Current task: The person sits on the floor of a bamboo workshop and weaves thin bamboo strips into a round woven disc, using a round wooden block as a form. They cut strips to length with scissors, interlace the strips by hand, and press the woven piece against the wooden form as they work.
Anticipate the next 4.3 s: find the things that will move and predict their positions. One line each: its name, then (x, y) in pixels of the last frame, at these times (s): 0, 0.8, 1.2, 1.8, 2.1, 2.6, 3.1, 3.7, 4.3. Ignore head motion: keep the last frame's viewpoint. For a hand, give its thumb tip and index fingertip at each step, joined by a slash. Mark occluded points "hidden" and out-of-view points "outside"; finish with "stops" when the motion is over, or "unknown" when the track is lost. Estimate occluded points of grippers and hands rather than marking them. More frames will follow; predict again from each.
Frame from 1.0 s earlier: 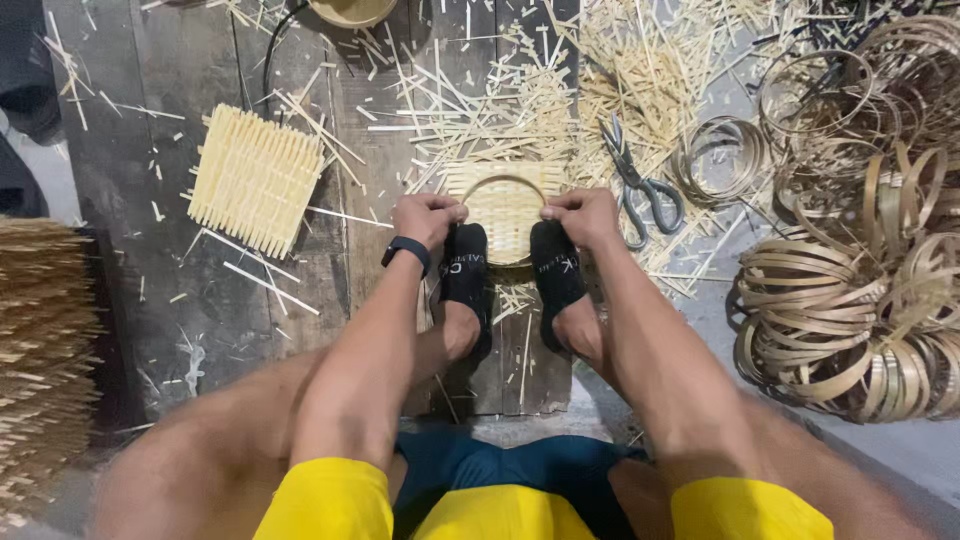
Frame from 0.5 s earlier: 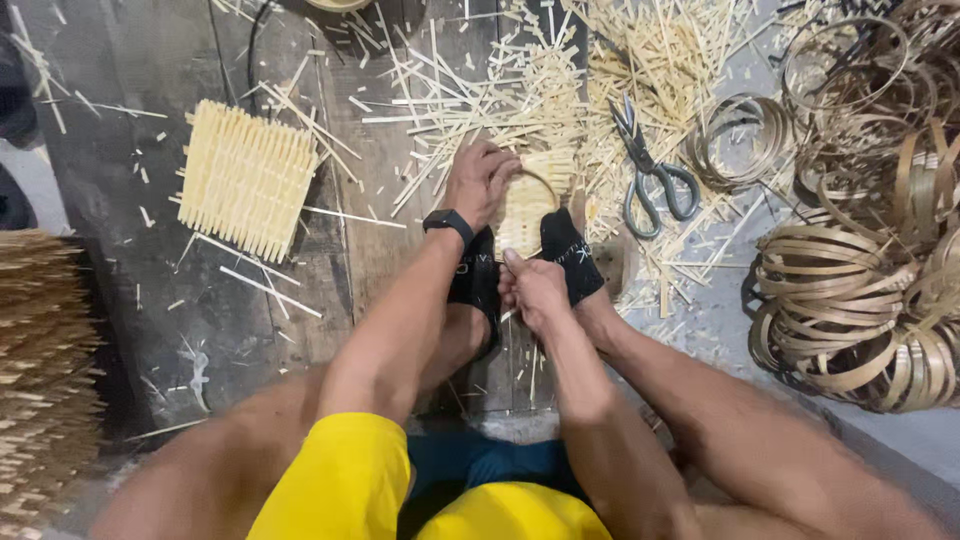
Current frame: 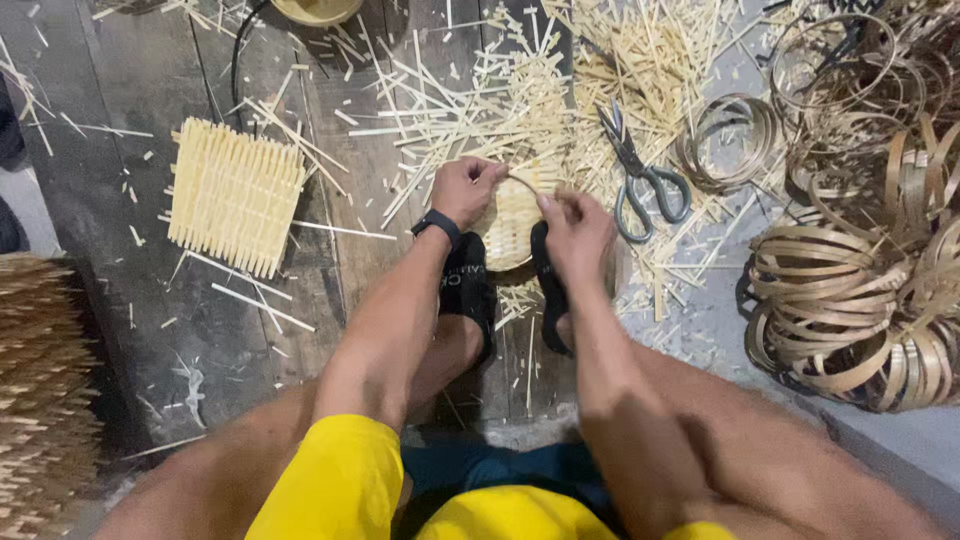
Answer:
metal scissors: (638, 172) (638, 172) (638, 172) (645, 212) (592, 205) (580, 200) (591, 207) (594, 203) (578, 196)
round wooden form block: hidden hidden (488, 212) (519, 208) (517, 211) (517, 214) (507, 216) (510, 214) (517, 210)
woven bamboo mat: (511, 218) (500, 213) (492, 220) (519, 219) (517, 221) (517, 224) (506, 224) (509, 222) (514, 218)
left hand: (504, 167)/(495, 176) (512, 189)/(504, 165) (488, 269)/(491, 252) (537, 240)/(530, 175) (547, 231)/(494, 184) (527, 237)/(508, 177) (519, 243)/(536, 193) (519, 237)/(537, 217) (529, 239)/(512, 175)
right hand: (542, 204)/(549, 210) (715, 97)/(718, 103) (648, 207)/(662, 193) (627, 246)/(642, 237) (592, 235)/(618, 209) (598, 217)/(617, 203) (602, 225)/(618, 210) (608, 217)/(625, 203) (586, 222)/(613, 198)

